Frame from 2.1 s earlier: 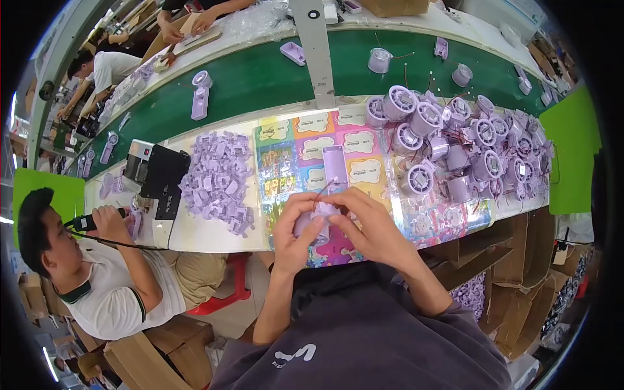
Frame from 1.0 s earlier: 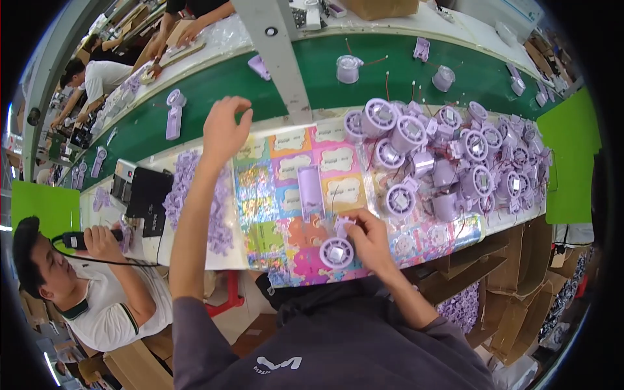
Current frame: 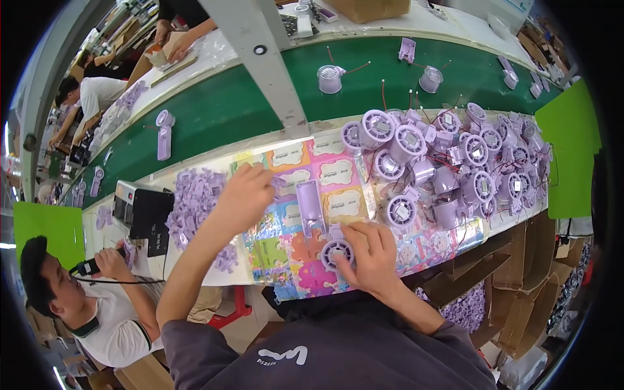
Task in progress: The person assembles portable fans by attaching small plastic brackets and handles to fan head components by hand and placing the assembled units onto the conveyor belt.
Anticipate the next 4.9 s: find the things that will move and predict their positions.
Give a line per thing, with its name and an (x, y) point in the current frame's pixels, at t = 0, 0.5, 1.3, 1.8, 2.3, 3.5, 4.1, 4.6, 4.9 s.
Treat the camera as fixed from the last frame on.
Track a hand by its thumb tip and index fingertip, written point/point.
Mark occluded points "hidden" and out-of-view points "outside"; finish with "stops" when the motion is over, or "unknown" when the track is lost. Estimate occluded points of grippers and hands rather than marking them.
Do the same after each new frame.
purple fan head: (336, 255) (349, 281) (339, 270) (342, 275) (333, 256) (206, 99) stops
purple fan handle: (276, 182) (278, 207) (297, 285) (297, 287) (282, 269) (206, 126) stops
purple fan head: (330, 79) (330, 79) (330, 79) (330, 79) (330, 79) hidden (262, 268) (239, 267) (246, 268)
small purple plastic bracket: (336, 232) (338, 256) (317, 259) (320, 264) (310, 244) hidden hidden hidden hidden
small purple plastic bracket: hidden hidden hidden hidden hidden hidden hidden (238, 165) (262, 233)
left hand: (267, 203)/(263, 198) (271, 213)/(283, 185) (308, 281)/(313, 244) (316, 283)/(316, 247) (305, 259)/(307, 229) (284, 94)/(274, 83) (292, 258)/(264, 238) (243, 245)/(252, 232) (252, 247)/(253, 231)
right hand: (335, 255)/(346, 227) (354, 283)/(346, 262) (365, 276)/(320, 269) (363, 279)/(329, 270) (337, 270)/(313, 257) (345, 241)/(340, 233) (241, 193)/(233, 185) (237, 169)/(238, 161) (262, 239)/(257, 224)

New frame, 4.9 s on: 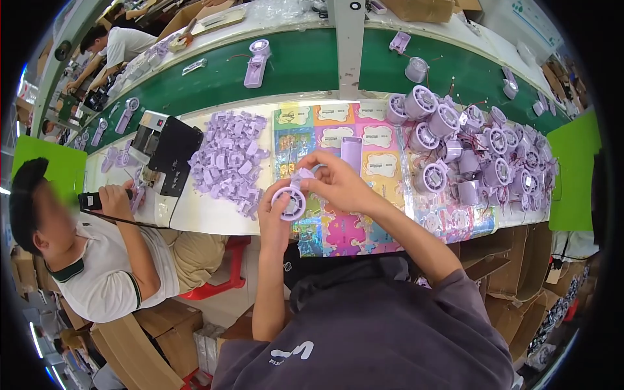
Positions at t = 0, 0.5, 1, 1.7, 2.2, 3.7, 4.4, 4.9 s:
purple fan handle: (351, 154) (351, 154) (351, 154) (352, 186) (345, 201) (272, 76) (266, 70) (261, 66)
purple fan head: (289, 203) (304, 233) (328, 225) (389, 215) (382, 207) hidden (269, 47) (269, 47)
purple fan head: (416, 69) (416, 69) (416, 69) (416, 69) (416, 69) (416, 69) (416, 69) (388, 48)
purple fan handle: (400, 42) (400, 42) (400, 42) (400, 42) (400, 42) (400, 42) (373, 28) (374, 35)
small purple plastic bracket: (304, 176) (312, 207) (338, 197) (374, 210) (363, 202) hidden hidden hidden
left hand: (285, 194)/(287, 180) (299, 210)/(297, 207) (332, 207)/(330, 200) (337, 194)/(347, 170) (344, 219)/(355, 191) (266, 59)/(258, 59) (352, 45)/(348, 45) (365, 74)/(351, 60)
right hand: (304, 182)/(300, 167) (314, 215)/(310, 198) (351, 228)/(362, 197) (392, 228)/(394, 194) (397, 222)/(385, 185) (346, 220)/(347, 212) stops

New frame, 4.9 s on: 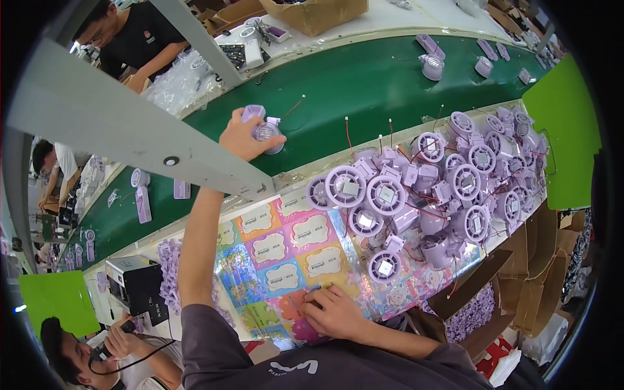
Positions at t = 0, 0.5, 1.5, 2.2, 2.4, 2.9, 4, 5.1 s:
purple fan head: (270, 137) (215, 182) (206, 178) (240, 241) (278, 253) (266, 257) (299, 244) (293, 254)
purple fan handle: (253, 115) (199, 177) (165, 183) (227, 234) (263, 252) (245, 286) (267, 320) (257, 339)
left hand: (280, 140)/(262, 124) (242, 165)/(229, 164) (223, 165)/(212, 169) (217, 218)/(213, 212) (273, 245)/(252, 241) (259, 276)/(246, 263) (287, 308)/(262, 297) (309, 280)/(289, 263)
right hand: (309, 314)/(306, 309) (319, 320)/(312, 321) (267, 98)/(249, 98) (544, 206)/(543, 203) (527, 196)/(527, 190) (526, 220)/(530, 214) (296, 266)/(276, 244) (335, 278)/(328, 270)

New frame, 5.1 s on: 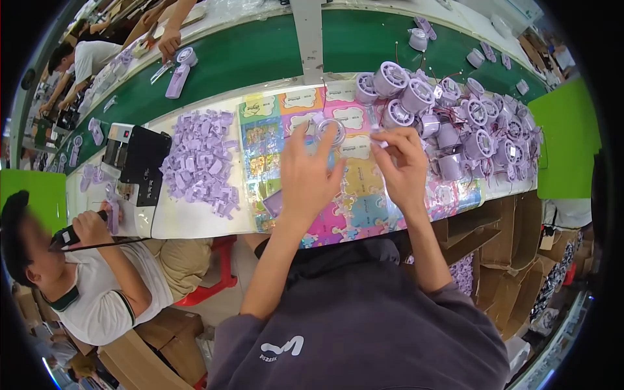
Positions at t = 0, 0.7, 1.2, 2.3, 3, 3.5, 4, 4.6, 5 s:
purple fan head: (331, 133) (319, 177) (326, 201) (323, 235) (355, 193) (352, 190) (349, 193) (254, 47) (242, 45)
purple fan handle: (275, 203) (275, 203) (275, 203) (275, 203) (299, 191) (304, 197) (303, 197) (243, 77) (233, 73)
small purple plastic bracket: (381, 143) (351, 168) (351, 185) (342, 220) (324, 196) (323, 195) (323, 197) hidden hidden
left hand: (341, 159)/(334, 127) (288, 155)/(323, 154) (295, 173)/(325, 172) (326, 223)/(327, 216) (297, 207)/(293, 173) (314, 213)/(311, 183) (315, 208)/(310, 189) (239, 67)/(232, 74) (318, 30)/(320, 10)
right hand: (373, 150)/(370, 136) (364, 194)/(358, 175) (353, 199)/(354, 178) (346, 231)/(337, 213) (352, 210)/(354, 174) (366, 204)/(341, 177) (362, 203)/(338, 181) (341, 195)/(340, 177) (339, 195)/(341, 183)

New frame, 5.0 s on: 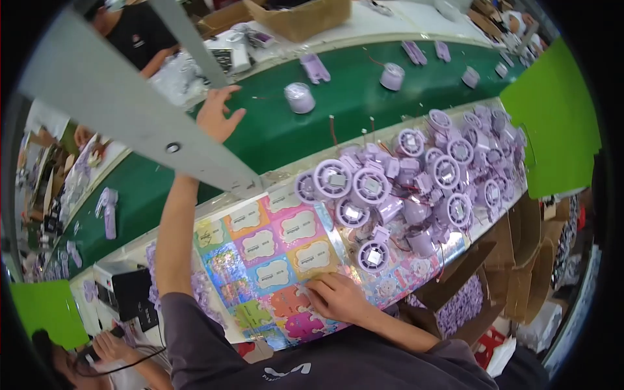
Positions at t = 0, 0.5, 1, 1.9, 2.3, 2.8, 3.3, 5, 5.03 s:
purple fan head: (165, 179) (136, 209) stops
purple fan handle: (169, 210) (141, 241) stops
purple fan head: (299, 97) (299, 97) (287, 110) (230, 347) (235, 342) (236, 333) (264, 344) (387, 321) (379, 324)
purple fan head: (332, 179) (332, 179) (332, 179) (332, 179) (332, 179) (332, 179) (332, 179) (286, 226) (281, 228)
small purple plastic bracket: hidden hidden hidden hidden hidden (258, 309) (280, 297) (372, 273) (366, 276)
left hand: (242, 112)/(237, 86) (274, 103)/(276, 87) (273, 117)/(280, 95) (219, 335)/(228, 306) (235, 317)/(238, 300) (231, 308)/(238, 293) (268, 322)/(249, 302) (307, 226)/(284, 198) (304, 228)/(280, 201)
right hand: (310, 296)/(309, 286) (303, 295)/(308, 285) (303, 299)/(308, 290) (278, 278)/(273, 272) (200, 267)/(197, 259) (268, 303)/(253, 302) (285, 302)/(280, 290) (357, 297)/(384, 268) (351, 300)/(376, 271)

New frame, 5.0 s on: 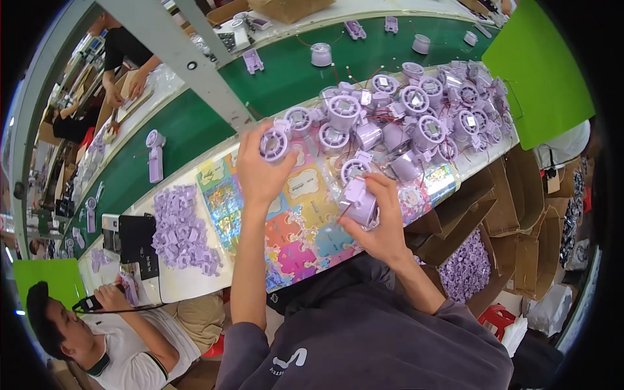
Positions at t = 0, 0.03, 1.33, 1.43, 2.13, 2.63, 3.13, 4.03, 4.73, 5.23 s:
purple fan head: (360, 207) (354, 209) (318, 216) (314, 218) (330, 230) (305, 231) (300, 232) hidden hidden (165, 115)
purple fan handle: (253, 61) (253, 61) (241, 87) (229, 100) (247, 222) (257, 244) (252, 242) (198, 135) (186, 134) (186, 134)
purple fan head: (321, 55) (321, 55) (321, 55) (321, 55) (321, 55) (321, 55) (321, 55) (321, 55) (242, 75) (181, 207)
purple fan head: (273, 145) (270, 150) (274, 168) stops
small purple plastic bracket: (353, 189) (347, 191) (298, 209) (293, 211) (302, 229) (275, 238) (272, 236) hidden hidden hidden
left hand: (293, 152)/(272, 126) (291, 155)/(270, 131) (236, 94)/(238, 75) (227, 111)/(222, 93) (265, 237)/(253, 206) (279, 260)/(268, 223) (273, 246)/(270, 225) (192, 120)/(178, 122) (255, 97)/(246, 78) (226, 212)/(201, 200)
right hand: (343, 218)/(363, 181) (336, 220)/(355, 184) (308, 233)/(307, 197) (304, 234)/(301, 201) (324, 239)/(312, 216) (304, 245)/(279, 232) (298, 244)/(274, 235) (298, 223)/(294, 211) (296, 223)/(295, 214) (294, 219)/(290, 210)

